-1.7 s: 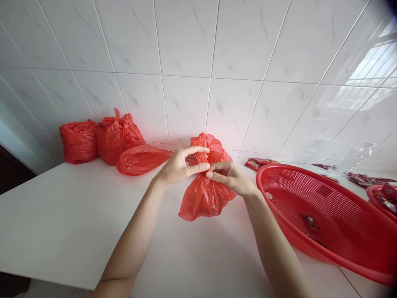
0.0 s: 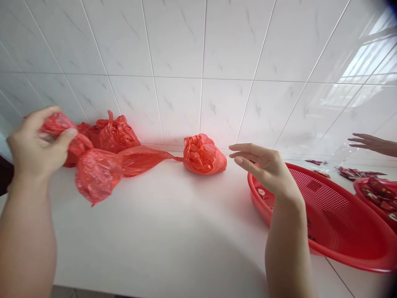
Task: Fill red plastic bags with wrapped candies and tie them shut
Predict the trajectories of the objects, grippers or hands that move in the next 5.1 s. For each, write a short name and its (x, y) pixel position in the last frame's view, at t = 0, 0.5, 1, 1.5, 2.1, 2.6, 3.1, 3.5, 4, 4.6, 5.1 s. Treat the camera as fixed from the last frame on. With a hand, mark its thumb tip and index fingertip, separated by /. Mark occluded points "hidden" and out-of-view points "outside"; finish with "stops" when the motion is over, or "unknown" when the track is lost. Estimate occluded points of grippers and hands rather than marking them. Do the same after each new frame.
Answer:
filled red plastic bag with knotted handles: (93, 168) (48, 193) stops
thin red plastic bag: hidden hidden (199, 147) (198, 145) (199, 137) (203, 152) (191, 171) (200, 172) (197, 174) (200, 175) (203, 181)
left hand: (80, 133)/(62, 108) (89, 148)/(89, 144) (207, 157)/(209, 150) (206, 145)/(204, 148) (188, 129)/(185, 127) (195, 155)/(190, 149) (194, 171)/(191, 161) (184, 165)/(191, 169) (187, 186)/(196, 162) (176, 178)/(188, 159) (194, 192)/(206, 166)
right hand: (236, 159)/(231, 149) (237, 168)/(231, 163) (210, 178)/(208, 164) (212, 173)/(216, 157) (210, 164)/(215, 153) (231, 144)/(239, 133) (201, 160)/(213, 142) (228, 161)/(216, 152) (209, 164)/(212, 164) (230, 189)/(216, 171) (225, 175)/(215, 167)

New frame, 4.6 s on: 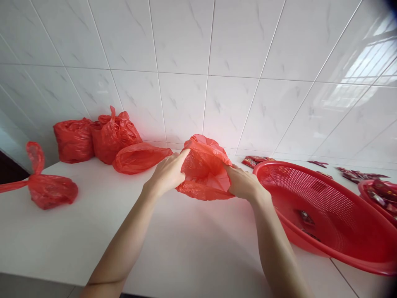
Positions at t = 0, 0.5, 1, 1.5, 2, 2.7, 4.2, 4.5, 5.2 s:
thin red plastic bag: (205, 174) (208, 180) (210, 176) (208, 193) (210, 204) (207, 208) (212, 209) (213, 210) (206, 213)
left hand: (181, 177)/(193, 158) (200, 191)/(212, 165) (211, 178)/(211, 171) (179, 195)/(198, 180) (191, 194)/(203, 189) (179, 220)/(192, 206) (185, 214)/(193, 206) (191, 205)/(201, 203) (189, 211)/(189, 213)
right hand: (235, 189)/(221, 170) (230, 174)/(220, 166) (228, 166)/(224, 164) (231, 202)/(233, 193) (228, 212)/(225, 196) (230, 222)/(226, 206) (236, 219)/(229, 209) (233, 220)/(225, 209) (224, 222)/(219, 213)

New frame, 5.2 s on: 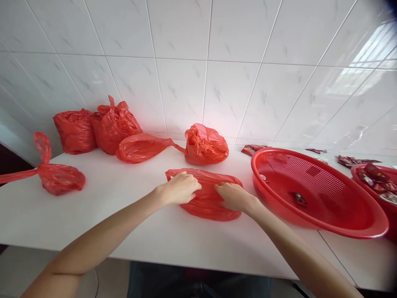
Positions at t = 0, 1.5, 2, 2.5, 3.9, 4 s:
red candy packet with yellow characters: (298, 199) hidden hidden (266, 182) hidden hidden
left hand: (191, 193)/(191, 196) (245, 282)/(248, 282) (245, 281)/(244, 279) (244, 279)/(244, 279) (245, 281)/(249, 282) (245, 281)/(249, 282)

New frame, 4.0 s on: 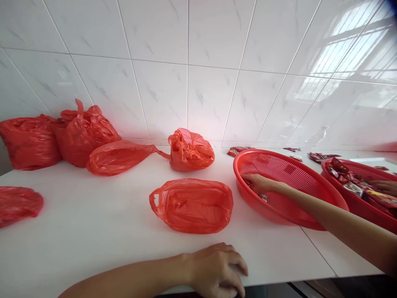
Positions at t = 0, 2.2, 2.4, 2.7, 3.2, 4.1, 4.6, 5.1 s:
red candy packet with yellow characters: hidden hidden hidden (270, 179) (208, 185) (202, 189) (206, 187) (210, 184)
small dark wrapped candy: (264, 198) hidden hidden hidden hidden (196, 197) (203, 194) (203, 191)
left hand: (239, 297)/(243, 297) outside/(243, 297) outside/(242, 297) outside outside/(243, 297) (180, 201)/(186, 189) (196, 199)/(202, 193) (187, 190)/(193, 186)

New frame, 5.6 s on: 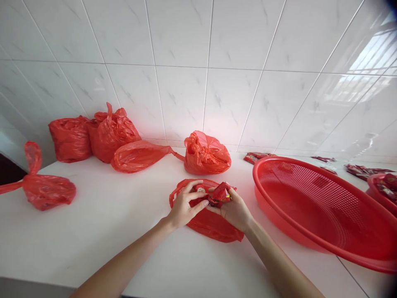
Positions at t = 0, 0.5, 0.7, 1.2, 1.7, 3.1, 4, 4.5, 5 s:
red candy packet with yellow characters: (222, 194) (222, 212) (226, 217) (223, 216) (222, 215) (223, 216) (223, 218) (225, 205) (214, 200)
red wrapped candy with white round label: (201, 191) (195, 188) (195, 188) (212, 190) (213, 191) (209, 197) (210, 196) (204, 193) (202, 200)
small dark wrapped candy: (213, 199) (209, 193) (211, 193) (211, 195) (208, 196) (205, 208) stops
left hand: (207, 202)/(210, 196) (201, 193)/(200, 196) (201, 195)/(203, 194) (204, 197)/(208, 194) (204, 195)/(209, 199) (204, 196)/(204, 194) (203, 196)/(200, 198) (199, 192)/(197, 193) (210, 199)/(212, 196)
right hand: (224, 184)/(212, 188) (213, 209)/(213, 199) (217, 189)/(207, 200) (213, 200)/(213, 194) (215, 194)/(216, 197) (214, 196)/(215, 199) (216, 193)/(216, 199) (224, 186)/(223, 189) (219, 193)/(222, 191)

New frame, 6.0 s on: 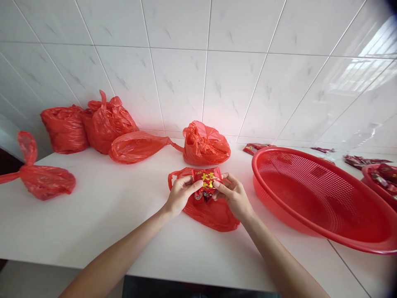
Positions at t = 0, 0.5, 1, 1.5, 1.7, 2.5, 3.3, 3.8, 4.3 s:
left hand: (204, 182)/(207, 178) (207, 187)/(207, 180) (203, 184)/(203, 176) (203, 184)/(205, 175) (207, 190)/(207, 178) (192, 173)/(196, 176) (195, 174)/(197, 182) (204, 184)/(203, 192) (202, 184)/(198, 196)
right hand: (216, 184)/(219, 182) (213, 186)/(207, 179) (225, 193)/(218, 177) (213, 185)/(210, 173) (214, 183)/(211, 179) (214, 197)/(209, 190) (216, 182)/(209, 182) (221, 177)/(218, 178) (221, 178)/(221, 180)

